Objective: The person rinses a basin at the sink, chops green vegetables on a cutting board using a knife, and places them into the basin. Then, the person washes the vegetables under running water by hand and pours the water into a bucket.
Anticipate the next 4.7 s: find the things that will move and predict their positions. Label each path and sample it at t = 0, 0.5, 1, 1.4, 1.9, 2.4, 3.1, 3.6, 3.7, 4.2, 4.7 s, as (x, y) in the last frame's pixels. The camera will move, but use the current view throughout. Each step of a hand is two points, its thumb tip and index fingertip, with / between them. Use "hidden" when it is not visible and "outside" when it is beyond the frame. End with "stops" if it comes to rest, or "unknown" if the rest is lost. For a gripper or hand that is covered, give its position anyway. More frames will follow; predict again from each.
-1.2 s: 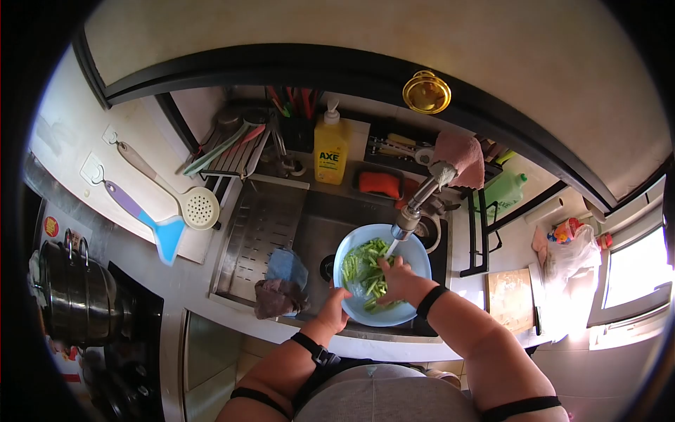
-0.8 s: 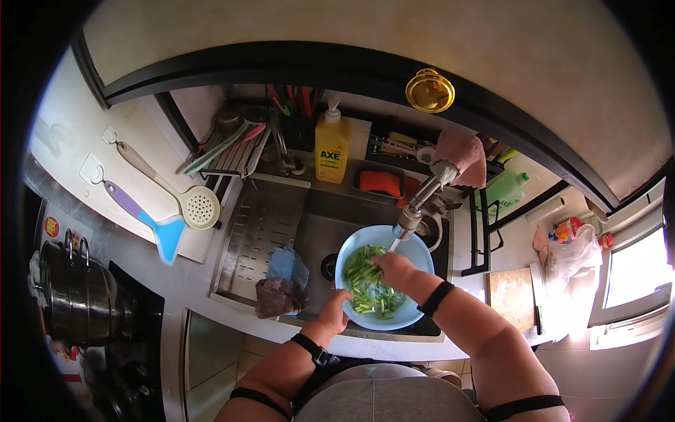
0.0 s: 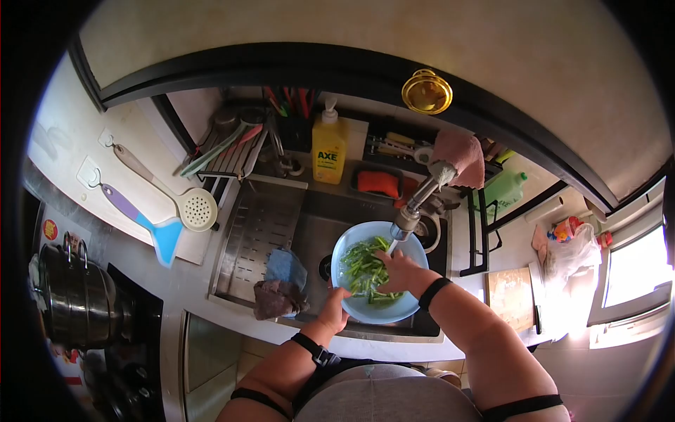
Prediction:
light blue plastic basin: (380, 273) (382, 276) (382, 276) (378, 272) (381, 277) (384, 276) (379, 272) (378, 271) (376, 272) (375, 282) (424, 311)
chopped green vegetables: (367, 271) (369, 283) (377, 276) (371, 275) (371, 282) (382, 275) (367, 277) (373, 275) (372, 275) (369, 284) (419, 312)
left hand: (347, 292)/(350, 285) (347, 294)/(350, 288) (348, 293)/(350, 287) (347, 292)/(350, 285) (348, 295)/(350, 287) (351, 295)/(354, 287) (347, 291)/(348, 282) (346, 294)/(345, 281) (346, 295)/(343, 279) (339, 301)/(343, 289) (387, 315)/(397, 313)
right hand: (382, 289)/(375, 253) (377, 284)/(369, 267) (367, 307)/(353, 295) (384, 282)/(376, 247) (379, 288)/(370, 276) (368, 313)/(354, 289) (386, 295)/(376, 264) (415, 252)/(414, 246) (438, 228)/(442, 220) (443, 225)/(444, 218) (455, 329)/(453, 334)

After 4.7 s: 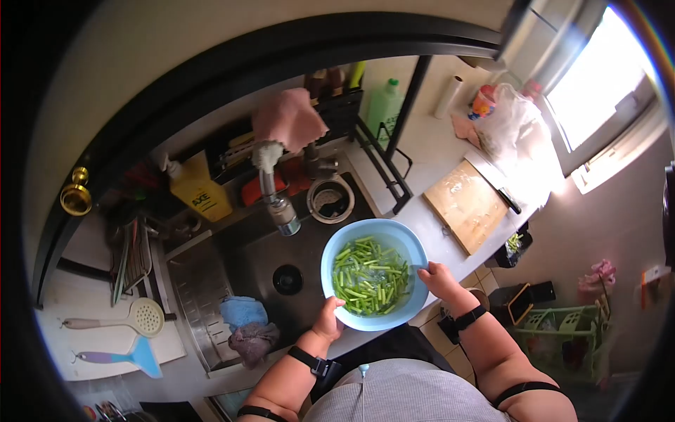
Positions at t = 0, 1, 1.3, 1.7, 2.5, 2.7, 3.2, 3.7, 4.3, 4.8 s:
light blue plastic basin: (374, 274) (436, 263) stops
chopped green vegetables: (370, 277) (437, 266) (426, 255) (433, 266) (432, 283) (432, 273) (426, 265) (437, 277) (434, 269) (432, 267)
left hand: (339, 301)/(351, 292) (424, 273)/(405, 253) (425, 274)/(407, 261) (422, 272)/(424, 262) (429, 262)/(423, 262) (428, 263)/(422, 263) (424, 283)/(420, 267) (434, 276)/(429, 265) (437, 285)/(438, 275) (434, 286)/(431, 277)
right hand: (418, 271)/(422, 275) (453, 263)/(461, 238) (430, 276)/(436, 252) (452, 263)/(441, 252) (434, 268)/(433, 266) (442, 275)/(438, 259) (430, 293)/(423, 266) (448, 287)/(442, 271) (447, 283)/(448, 272) (446, 280)/(448, 273)

